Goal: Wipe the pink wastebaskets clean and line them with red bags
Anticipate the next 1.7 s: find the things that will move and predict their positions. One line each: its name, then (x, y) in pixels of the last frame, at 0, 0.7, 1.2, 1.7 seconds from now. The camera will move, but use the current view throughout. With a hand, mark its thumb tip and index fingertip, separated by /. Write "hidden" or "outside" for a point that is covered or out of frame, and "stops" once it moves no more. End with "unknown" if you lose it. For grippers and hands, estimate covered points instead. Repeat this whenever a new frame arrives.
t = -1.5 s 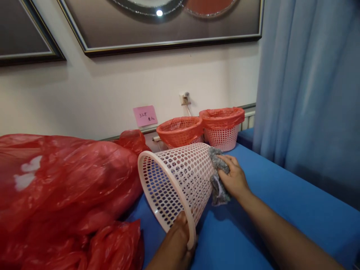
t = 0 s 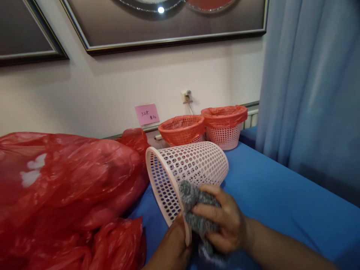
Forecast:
gray speckled cleaning cloth: (201, 214) (197, 216) (219, 177) (200, 211)
left hand: (199, 237)/(204, 207) (182, 240)/(183, 203) (197, 236)/(202, 207) (199, 231)/(209, 211)
right hand: (210, 223)/(194, 203) (208, 226)/(187, 212) (221, 175)/(216, 160) (210, 225)/(194, 206)

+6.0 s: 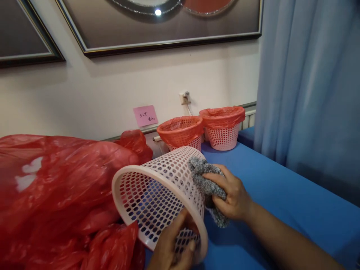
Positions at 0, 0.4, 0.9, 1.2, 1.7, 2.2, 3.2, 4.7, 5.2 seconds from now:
unlined pink mesh wastebasket: hidden (158, 191) (208, 174) (191, 186) (198, 188) (194, 202) (185, 197) (183, 206) (172, 217)
gray speckled cleaning cloth: (209, 186) (197, 213) (194, 223) (226, 187) (175, 211) (182, 200) (162, 269) (204, 172) (225, 242)
right hand: (216, 197)/(202, 179) (209, 230)/(191, 210) (207, 244)/(194, 220) (228, 196)/(222, 176) (186, 221)/(173, 191) (188, 209)/(172, 182) outside/(147, 246) (200, 163)/(194, 160) (234, 246)/(219, 222)

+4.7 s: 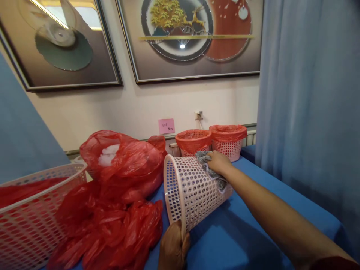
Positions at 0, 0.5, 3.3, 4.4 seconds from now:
unlined pink mesh wastebasket: (195, 187) (191, 185) hidden (189, 179)
gray speckled cleaning cloth: (211, 168) (222, 219) (217, 161) (230, 183)
left hand: (187, 234)/(188, 227) (186, 203)/(186, 198) unknown
right hand: (209, 161)/(204, 159) (228, 222)/(219, 205) (214, 158)/(206, 157) (236, 182)/(225, 175)

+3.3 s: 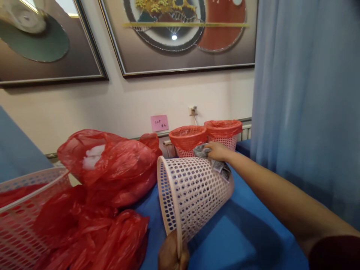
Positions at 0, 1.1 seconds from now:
gray speckled cleaning cloth: (211, 159) (225, 183)
right hand: (209, 156)/(201, 156) (232, 181)/(220, 174)

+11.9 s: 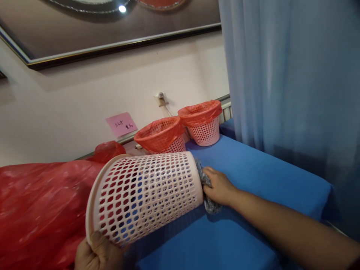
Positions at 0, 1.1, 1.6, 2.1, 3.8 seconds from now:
unlined pink mesh wastebasket: hidden hidden (168, 200) (167, 233) (168, 226)
gray speckled cleaning cloth: (206, 187) (213, 182) (219, 172) (212, 162) outside
right hand: (206, 188)/(198, 179) (202, 176)/(199, 161) (209, 168)/(212, 158) (210, 169)/(211, 157) outside

